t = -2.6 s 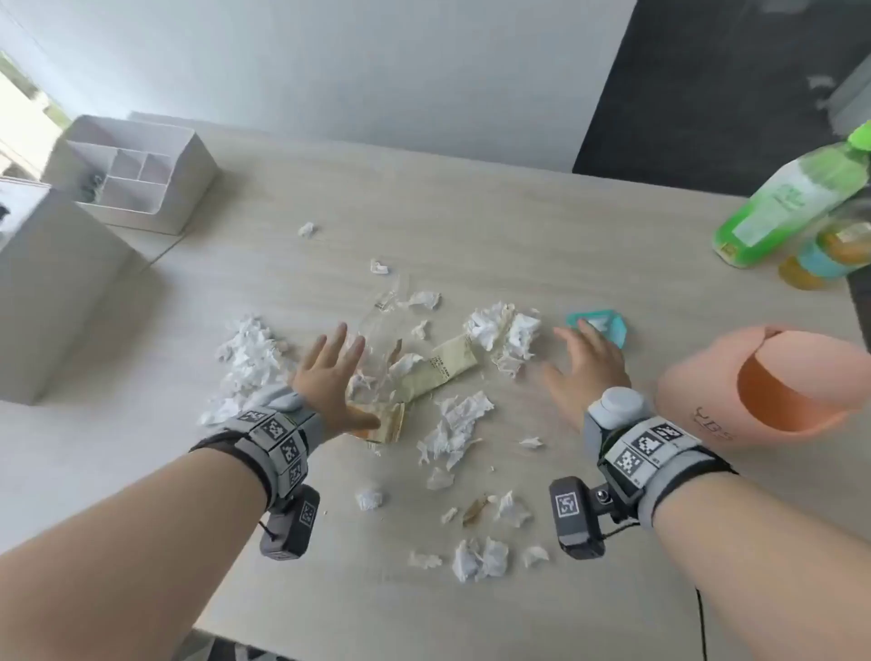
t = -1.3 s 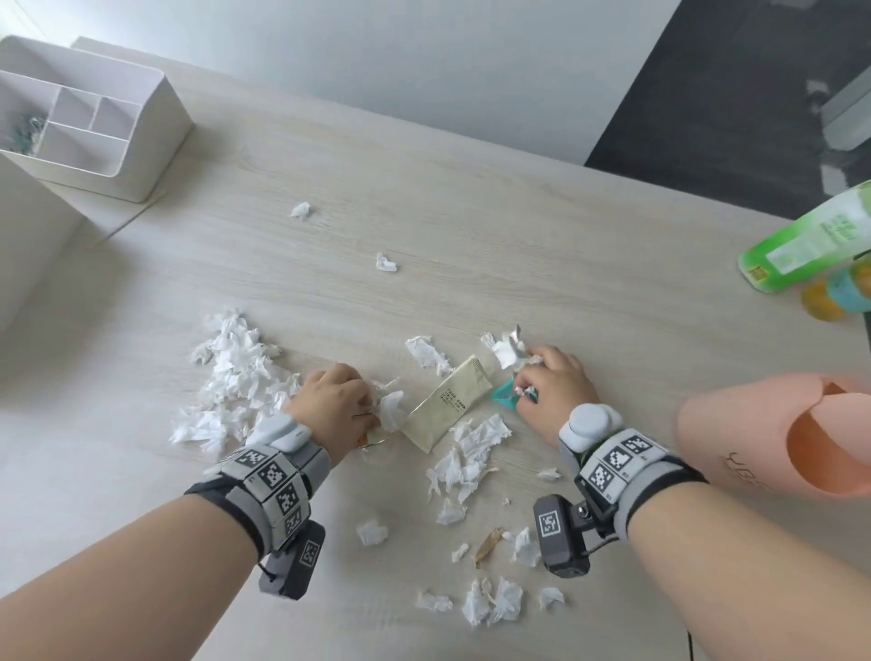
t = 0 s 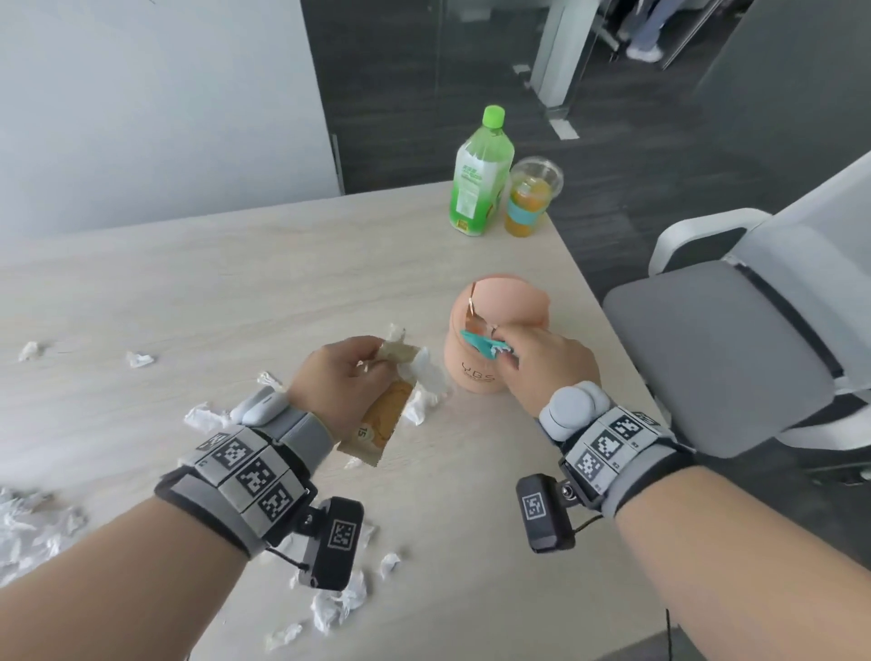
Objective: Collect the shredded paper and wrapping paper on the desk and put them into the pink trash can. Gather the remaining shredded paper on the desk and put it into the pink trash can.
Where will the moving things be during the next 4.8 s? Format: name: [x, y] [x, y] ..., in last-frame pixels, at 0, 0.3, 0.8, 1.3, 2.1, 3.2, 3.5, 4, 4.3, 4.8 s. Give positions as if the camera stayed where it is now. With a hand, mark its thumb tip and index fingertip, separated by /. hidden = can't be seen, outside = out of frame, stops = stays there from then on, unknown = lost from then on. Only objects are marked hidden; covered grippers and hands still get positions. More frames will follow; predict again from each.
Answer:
teal wrapper: [482, 343] [500, 343] hidden hidden hidden hidden hidden hidden hidden hidden
orange and tan snack wrapper: [381, 413] [440, 379] [491, 386] [516, 339] hidden hidden hidden hidden hidden hidden
left hand: [387, 359]/[401, 361] [436, 326]/[437, 321] [480, 344]/[506, 353] [490, 337]/[512, 337] [492, 373]/[482, 376] [481, 377]/[499, 363] [465, 391]/[487, 369] [280, 445]/[276, 402] [169, 523]/[124, 480] [175, 515]/[161, 465]
right hand: [501, 351]/[501, 346] [498, 348]/[501, 337] [504, 369]/[495, 364] [516, 357]/[518, 339] [529, 358]/[524, 341] [507, 345]/[505, 348] [490, 364]/[510, 383] [429, 411]/[430, 411] [385, 460]/[374, 422] [335, 433]/[333, 397]

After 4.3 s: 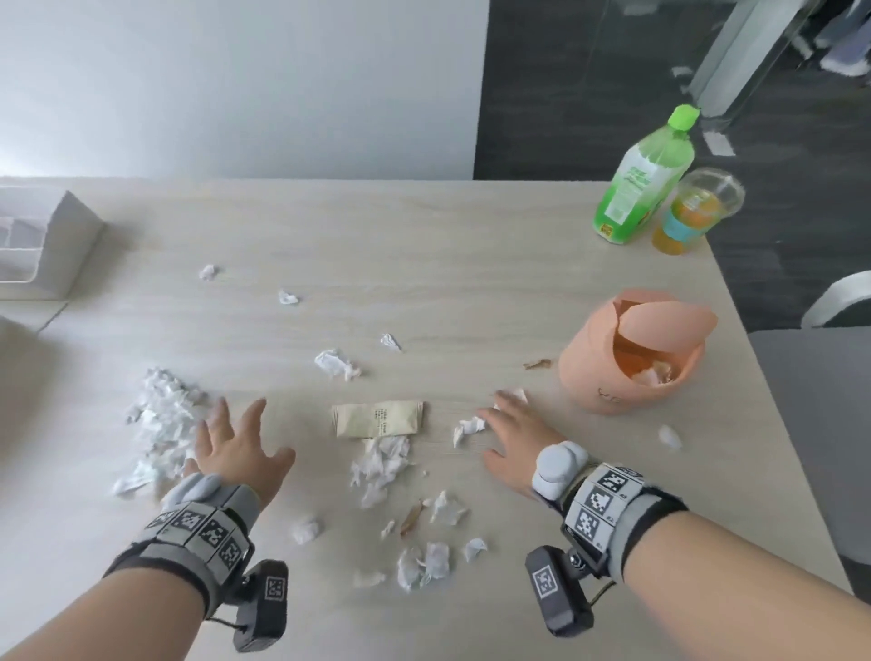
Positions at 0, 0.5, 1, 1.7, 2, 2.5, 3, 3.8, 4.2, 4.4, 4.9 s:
cream paper packet: [380, 418] [380, 418] [380, 418] [380, 418] [380, 418] [380, 418] [380, 418] [380, 418] [380, 418] [442, 462] [419, 449]
pile of shredded white paper: [163, 425] [163, 425] [229, 401] [261, 433] [274, 450] [268, 456] [280, 464] [391, 500] [414, 506] [409, 551] [409, 551]
left hand: [287, 449]/[259, 401] [299, 443]/[293, 396] [257, 419]/[233, 377] [235, 300]/[212, 269] [282, 394]/[295, 347] [190, 450]/[175, 389] [242, 520]/[227, 466] [407, 465]/[378, 378] [447, 478]/[435, 398] [440, 472]/[434, 414] [404, 437]/[428, 412]
right hand: [486, 448]/[479, 408] [443, 409]/[444, 374] [354, 374]/[366, 332] [271, 379]/[277, 345] [264, 312]/[281, 291] [288, 455]/[282, 403] [379, 458]/[353, 422] [563, 461]/[571, 439] [595, 466]/[610, 439] [499, 503]/[503, 455] [457, 499]/[462, 455]

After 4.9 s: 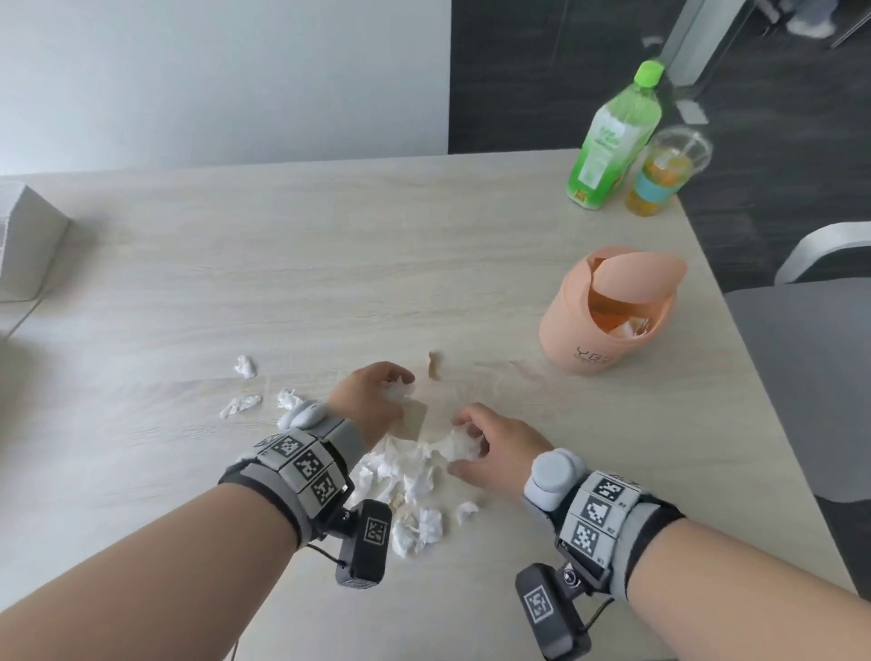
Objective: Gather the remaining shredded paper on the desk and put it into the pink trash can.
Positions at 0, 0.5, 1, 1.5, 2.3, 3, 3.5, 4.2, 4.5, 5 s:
cream paper packet: [408, 417] [494, 356] [570, 338] [581, 323] hidden hidden hidden hidden hidden hidden
pile of shredded white paper: [397, 480] [397, 480] [397, 480] [397, 480] [397, 480] [397, 480] [397, 480] [404, 483] [340, 475] [307, 483]
left hand: [394, 407]/[416, 382] [518, 361]/[539, 335] [621, 324]/[664, 314] [606, 346]/[632, 313] [605, 333]/[616, 312] [604, 330]/[620, 313] [527, 343]/[539, 316] [382, 443]/[377, 392] [288, 417]/[264, 369] [304, 453]/[309, 398]
right hand: [448, 462]/[451, 420] [512, 367]/[522, 372] [613, 345]/[611, 315] [636, 310]/[642, 306] [622, 318]/[617, 330] [644, 344]/[641, 333] [640, 328]/[632, 323] [463, 455]/[455, 407] [425, 406]/[427, 362] [408, 469]/[404, 427]

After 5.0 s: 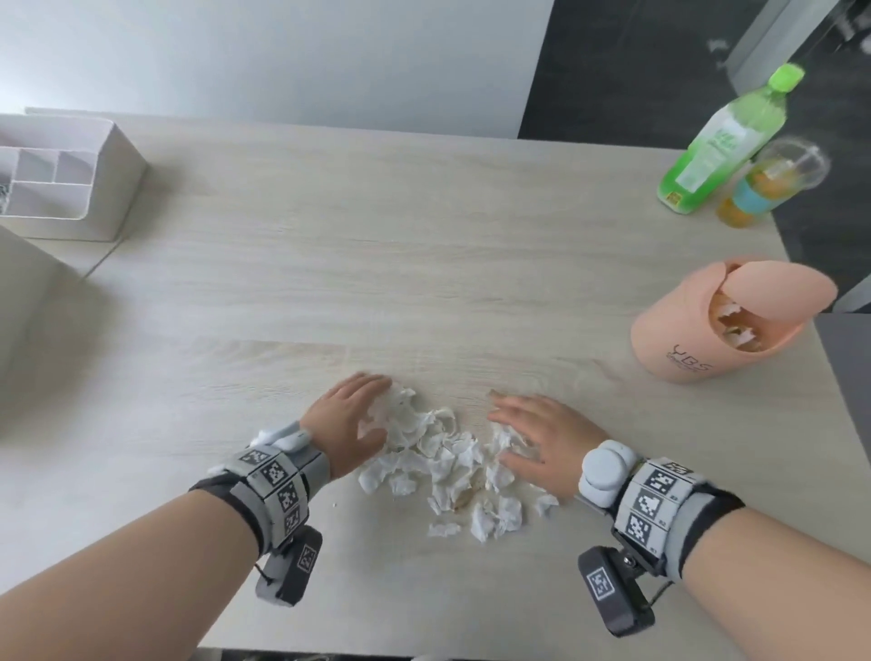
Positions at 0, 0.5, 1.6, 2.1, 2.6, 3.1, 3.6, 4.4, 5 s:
pile of shredded white paper: [446, 461] [451, 460] [495, 438] [660, 351] [776, 323] [754, 326] [754, 331] [756, 363] [709, 395]
left hand: [388, 427]/[394, 373] [401, 470]/[403, 388] [481, 455]/[481, 423] [622, 369]/[654, 324] [737, 335]/[751, 310] [734, 349]/[712, 337] [737, 344]/[732, 338] [732, 360]/[737, 345] [603, 382]/[622, 347]
right hand: [501, 456]/[487, 413] [501, 488]/[489, 436] [507, 449]/[508, 441] [647, 358]/[665, 354] [773, 341]/[763, 324] [753, 349]/[740, 340] [753, 345]/[742, 343] [775, 348]/[751, 323] [802, 380]/[779, 348]

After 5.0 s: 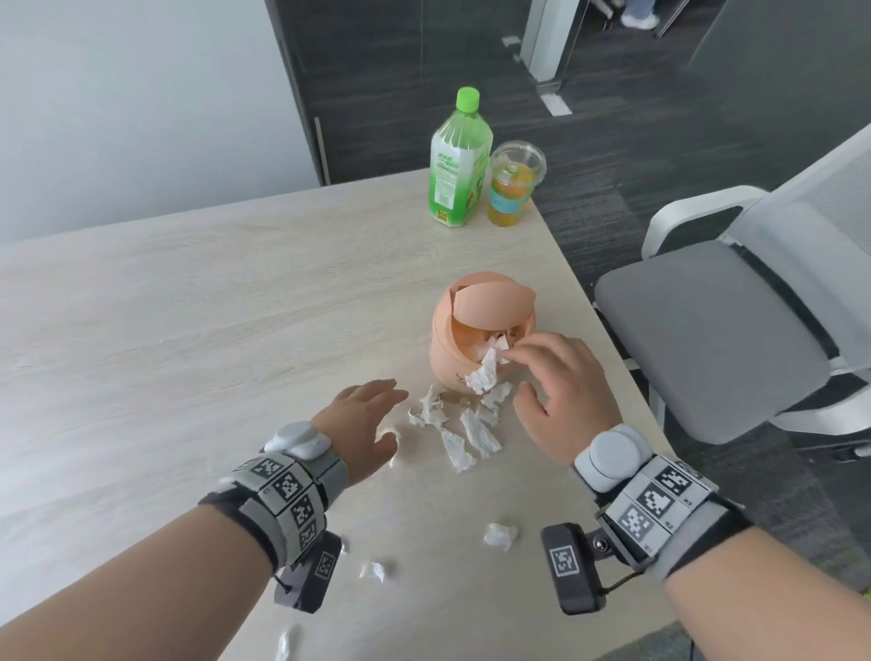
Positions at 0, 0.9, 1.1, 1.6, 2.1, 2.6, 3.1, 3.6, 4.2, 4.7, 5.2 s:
pile of shredded white paper: [463, 423] [448, 469] [429, 470] [430, 510] [395, 504] [387, 515] [386, 518] [389, 505] [396, 516] [393, 476] [458, 417]
left hand: [391, 430]/[406, 386] [311, 476]/[327, 432] [287, 512]/[330, 455] [299, 659]/[334, 536] [333, 515]/[330, 470] [375, 564]/[359, 517] [378, 583]/[350, 523] [376, 537]/[360, 515] [390, 543]/[383, 521] [380, 498]/[377, 471] [447, 429]/[439, 425]
right hand: [530, 384]/[507, 358] [479, 463]/[466, 431] [452, 507]/[435, 474] [477, 543]/[460, 515] [413, 518]/[415, 471] [426, 543]/[425, 520] [426, 563]/[434, 527] [417, 539]/[422, 522] [401, 548]/[408, 519] [388, 496]/[405, 485] [454, 425]/[455, 423]

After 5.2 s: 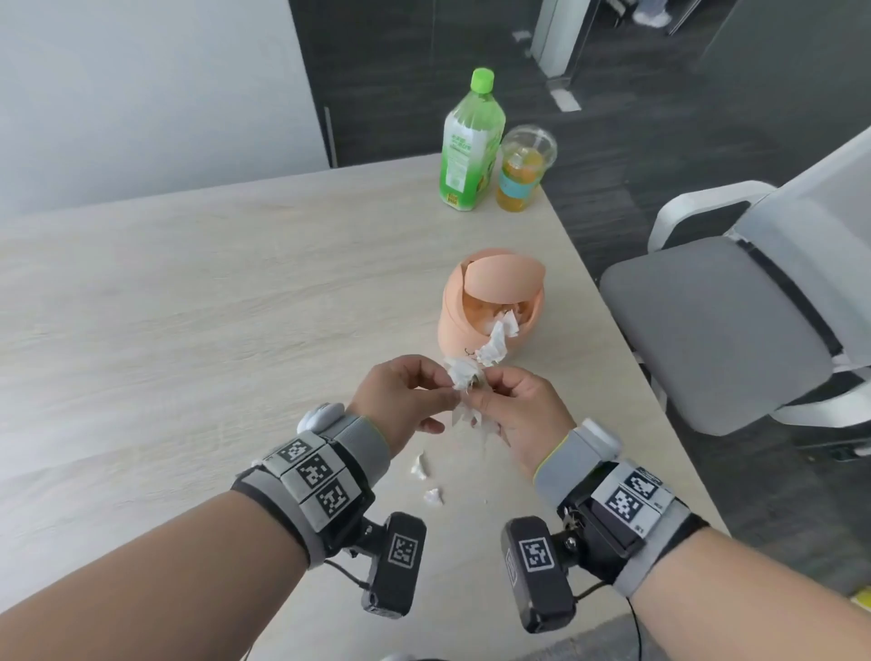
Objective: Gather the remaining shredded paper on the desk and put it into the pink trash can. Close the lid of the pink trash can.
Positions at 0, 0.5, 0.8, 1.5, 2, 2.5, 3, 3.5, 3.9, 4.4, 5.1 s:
pile of shredded white paper: [467, 386] [488, 321] [490, 330] [486, 342] [489, 337] stops
left hand: [456, 397]/[449, 392] [441, 468]/[422, 443] [439, 484]/[430, 468] [462, 342]/[469, 341] [490, 364]/[496, 347] [496, 353]/[473, 357] [475, 332]/[487, 321] [373, 365]/[386, 351] [293, 441]/[303, 432] [171, 536]/[180, 535] [198, 571]/[176, 571]
right hand: [463, 393]/[464, 391] [500, 328]/[500, 324] [493, 322]/[510, 337] [505, 331]/[489, 326] [495, 347]/[497, 351] [545, 401]/[533, 373] [513, 408]/[495, 399] [508, 366]/[489, 342] [495, 506]/[501, 501] [442, 503]/[452, 478] [431, 507]/[451, 475]

